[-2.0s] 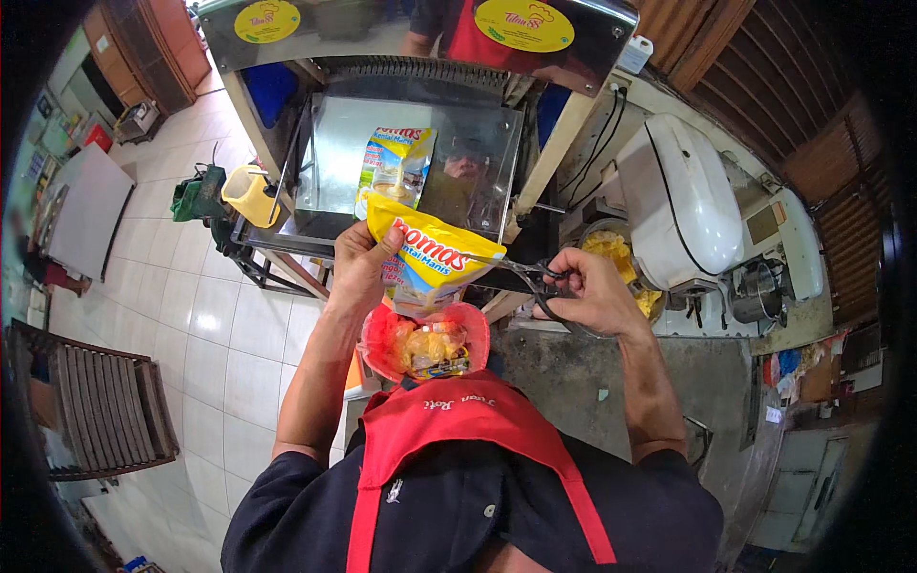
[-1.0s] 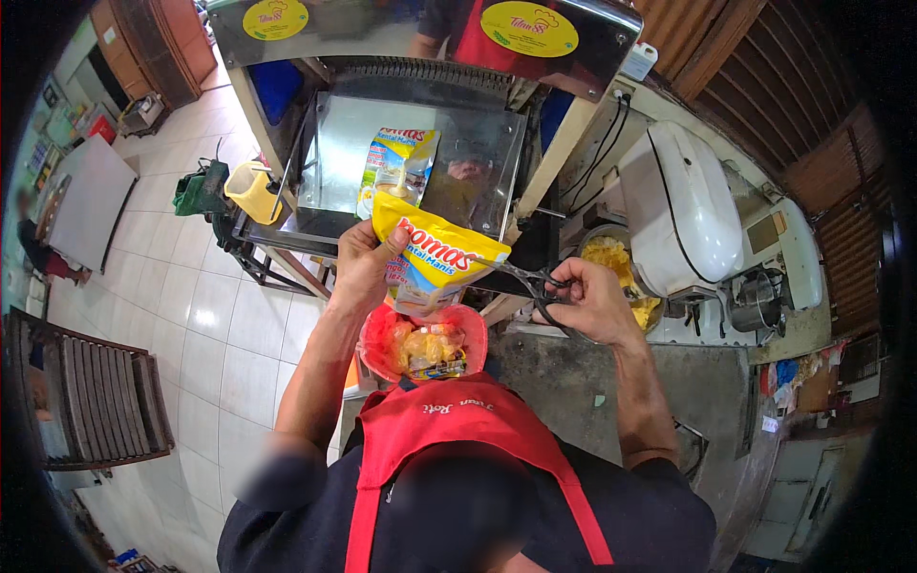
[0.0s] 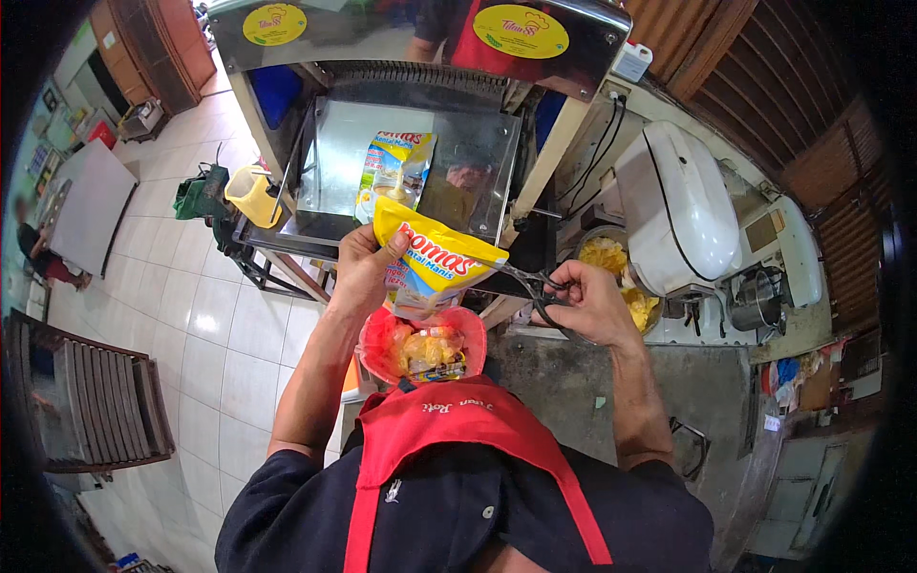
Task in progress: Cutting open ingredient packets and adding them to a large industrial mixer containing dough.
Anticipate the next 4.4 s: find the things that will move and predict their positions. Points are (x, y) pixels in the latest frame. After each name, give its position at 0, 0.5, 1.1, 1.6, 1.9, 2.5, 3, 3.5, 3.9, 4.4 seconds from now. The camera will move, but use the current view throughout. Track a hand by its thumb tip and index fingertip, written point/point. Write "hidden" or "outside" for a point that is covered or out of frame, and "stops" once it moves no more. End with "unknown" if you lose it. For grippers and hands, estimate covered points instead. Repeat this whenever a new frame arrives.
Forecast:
yellow condensed milk pouch: (433, 262) (439, 265) (433, 296) (421, 344) (419, 362) (403, 370) (399, 353) (540, 363) (605, 346) (614, 325)
black-handled scissors: (534, 286) (524, 285) (492, 308) (454, 343) (439, 352) (524, 308) (521, 256) (527, 250) stops
left hand: (405, 235)/(411, 231) (414, 240)/(419, 236) (416, 275)/(420, 270) (415, 325)/(419, 320) (418, 345)/(423, 340) (390, 357)/(390, 356) (380, 342)/(379, 341) (537, 338)/(540, 338) (601, 316)/(602, 319) (614, 311)/(610, 306)
right hand: (542, 314)/(555, 294) (539, 305)/(547, 293) (507, 324)/(515, 314) (471, 361)/(481, 350) (455, 371)/(465, 361) (511, 326)/(522, 336) (522, 272)/(526, 271) (520, 395)/(521, 367) (609, 364)/(602, 353) (623, 327)/(616, 325)

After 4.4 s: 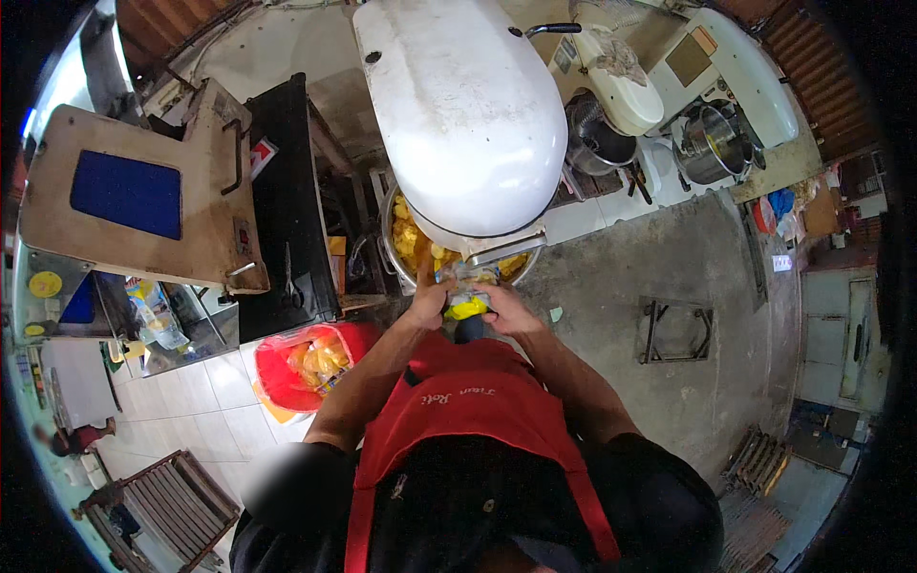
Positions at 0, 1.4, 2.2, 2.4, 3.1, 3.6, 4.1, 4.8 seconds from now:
yellow condensed milk pouch: (464, 286) (442, 294) (449, 301) (445, 300) (443, 297) (445, 288) (443, 282) (458, 293)
left hand: (453, 272)/(455, 262) (422, 298)/(427, 300) (436, 316)/(436, 324) (438, 315)/(435, 327) (425, 333)/(425, 324) (431, 311)/(440, 309) (431, 290)/(434, 296) (455, 287)/(461, 296)
right hand: (478, 285)/(472, 282) (472, 307)/(466, 302) (452, 321)/(453, 325) (447, 326)/(456, 334) (442, 333)/(449, 329) (444, 329)/(439, 311) (446, 330)/(436, 313) (456, 316)/(455, 323)

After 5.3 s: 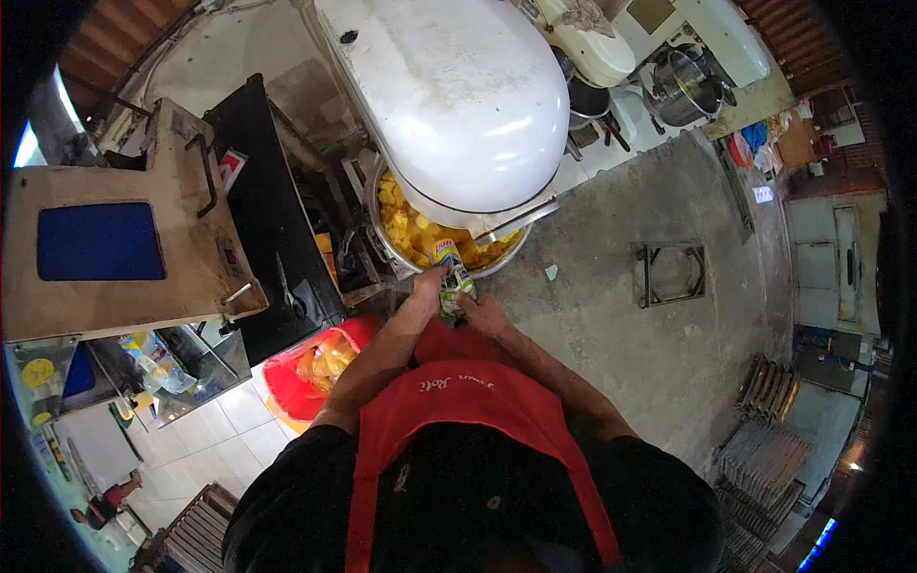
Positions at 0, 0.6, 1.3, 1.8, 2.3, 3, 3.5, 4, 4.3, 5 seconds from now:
yellow condensed milk pouch: (453, 276) (451, 272) (446, 276) (443, 274) (431, 276) (435, 276) (442, 274) (452, 281) (454, 282) (454, 260)
left hand: (445, 262)/(451, 267) (456, 250)/(457, 255) (446, 285)/(449, 296) (440, 294)/(448, 310) (436, 299)/(448, 298) (438, 294)/(441, 316) (448, 298)/(452, 316) (459, 300)/(458, 311) (463, 301)/(457, 310) (456, 280)/(463, 293)
right hand: (457, 296)/(470, 310) (458, 292)/(472, 309) (456, 293)/(452, 304) (446, 289)/(439, 306) (435, 283)/(429, 294) (442, 252)/(436, 250) (451, 247)/(452, 241) (454, 254)/(453, 254) (457, 252)/(459, 245) (464, 277)/(465, 301)

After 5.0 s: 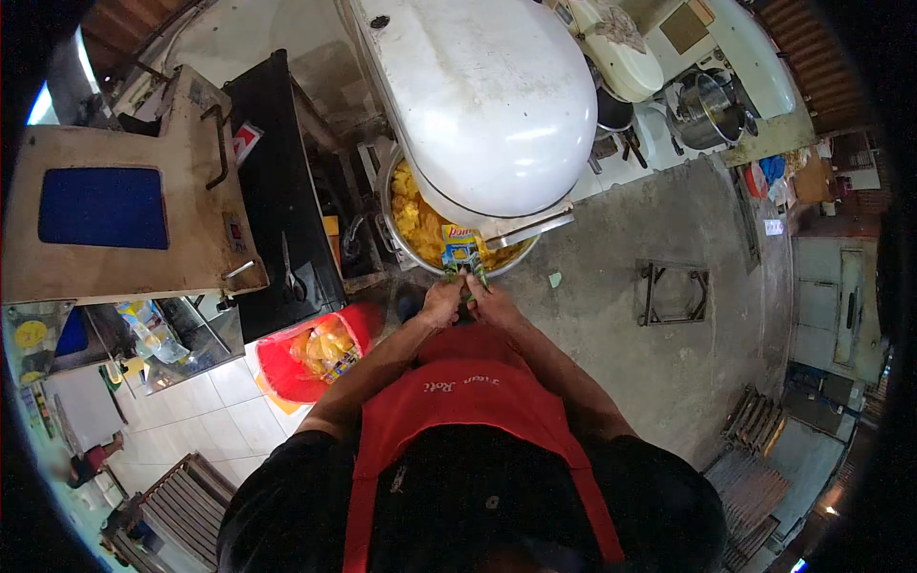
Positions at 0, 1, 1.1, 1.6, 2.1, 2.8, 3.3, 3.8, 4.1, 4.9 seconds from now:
yellow condensed milk pouch: (461, 258) (477, 268) (479, 270) (480, 272) (471, 263) (460, 265) (451, 265) (460, 264) (459, 263) (460, 280)
left hand: (461, 278)/(466, 291) (462, 247)/(467, 250) (468, 249)/(469, 252) (462, 236)/(471, 243) (472, 265)/(478, 267) (458, 287)/(465, 286) (465, 282)/(473, 288) (459, 300)/(463, 305) (462, 302)/(460, 302) (464, 294)/(462, 298)
right hand: (470, 276)/(467, 300) (469, 294)/(471, 305) (473, 297)/(475, 310) (478, 302)/(482, 313) (479, 284)/(489, 284) (460, 295)/(466, 298) (467, 299)/(469, 299) (452, 284)/(452, 301) (453, 268)/(447, 279) (459, 256)/(450, 263)

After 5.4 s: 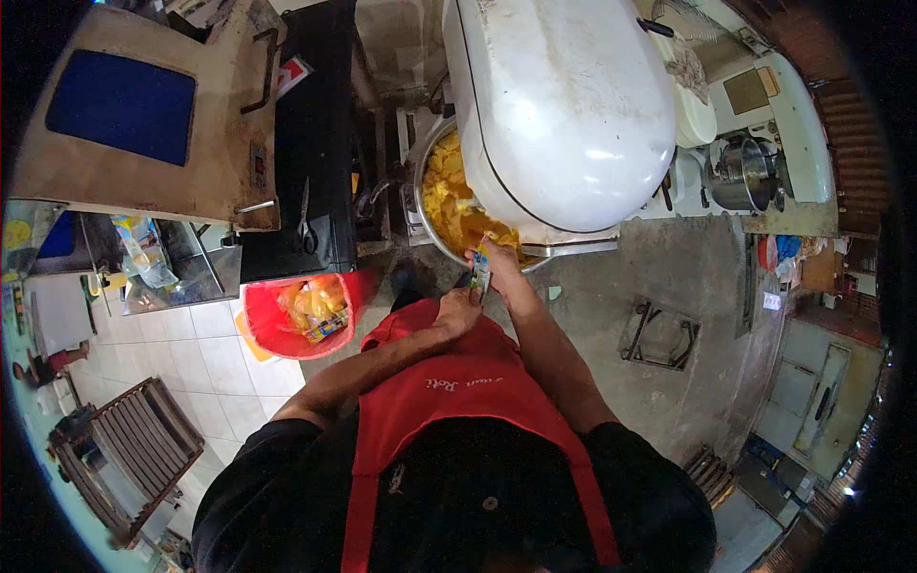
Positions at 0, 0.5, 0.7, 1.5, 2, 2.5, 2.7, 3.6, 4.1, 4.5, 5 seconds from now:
yellow condensed milk pouch: (480, 271) (484, 275) (495, 279) (502, 278) (519, 274) (504, 262) (486, 260) (302, 323) stops
yellow condensed milk pouch: (143, 251) (143, 251) (143, 251) (143, 251) (143, 251) (143, 251) (143, 251) (143, 251) (157, 220) (145, 260) (139, 279)
black-handled scissors: (304, 222) (304, 222) (304, 222) (304, 222) (304, 222) (304, 222) (304, 222) (304, 222) (313, 219) (318, 224) (242, 296)
left hand: (480, 289)/(472, 303) (484, 298)/(478, 309) (495, 303)/(485, 313) (493, 324)/(492, 320) (505, 321)/(506, 317) (489, 311)/(485, 308) (468, 308)/(461, 302) (291, 332)/(287, 327) (131, 204)/(128, 205) (121, 231)/(125, 227) (132, 274)/(137, 269)
right hand: (488, 235)/(479, 239) (484, 239)/(481, 247) (496, 244)/(493, 254) (485, 244)/(484, 259) (498, 236)/(498, 254) (491, 242)/(491, 252) (468, 269)/(468, 274) (332, 277)/(333, 254) (317, 234)/(334, 214) (336, 238)/(333, 219) (274, 319)/(260, 310)

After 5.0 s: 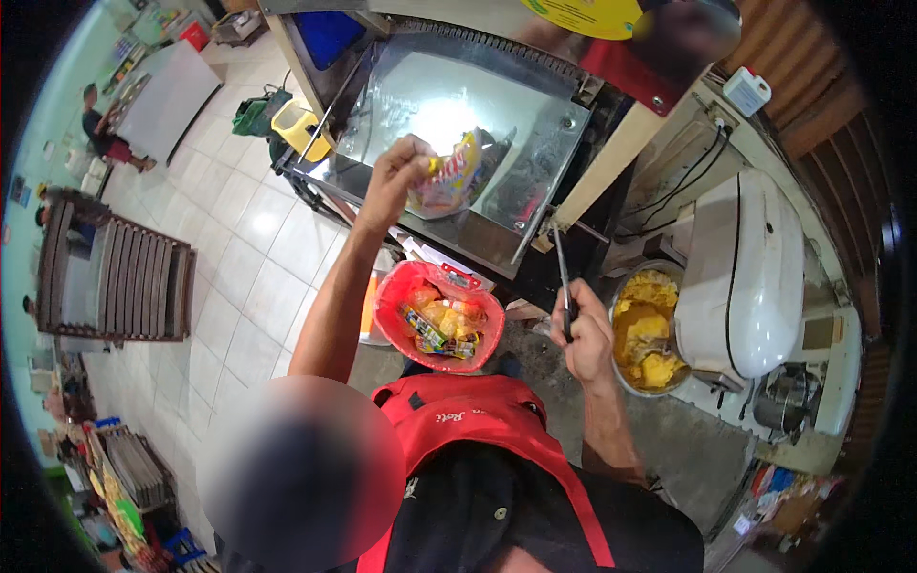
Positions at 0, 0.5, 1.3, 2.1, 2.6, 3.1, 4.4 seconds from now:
yellow condensed milk pouch: (447, 178) (438, 202) (431, 188) (426, 178) (432, 172) (439, 181) (447, 162)
black-handled scissors: (565, 286) (504, 214) (489, 170) (478, 177) (492, 143) (489, 150) (542, 194)
left hand: (424, 163)/(428, 165) (429, 214)/(421, 196) (411, 156)/(413, 165) (380, 127)/(397, 129) (412, 139)/(419, 136) (447, 156)/(449, 142) (435, 157)/(432, 136)
right hand: (576, 322)/(565, 308) (507, 255)/(503, 233) (469, 178)/(487, 191) (468, 188)/(488, 183) (487, 158)/(506, 149) (478, 163)/(495, 153) (529, 215)/(547, 204)

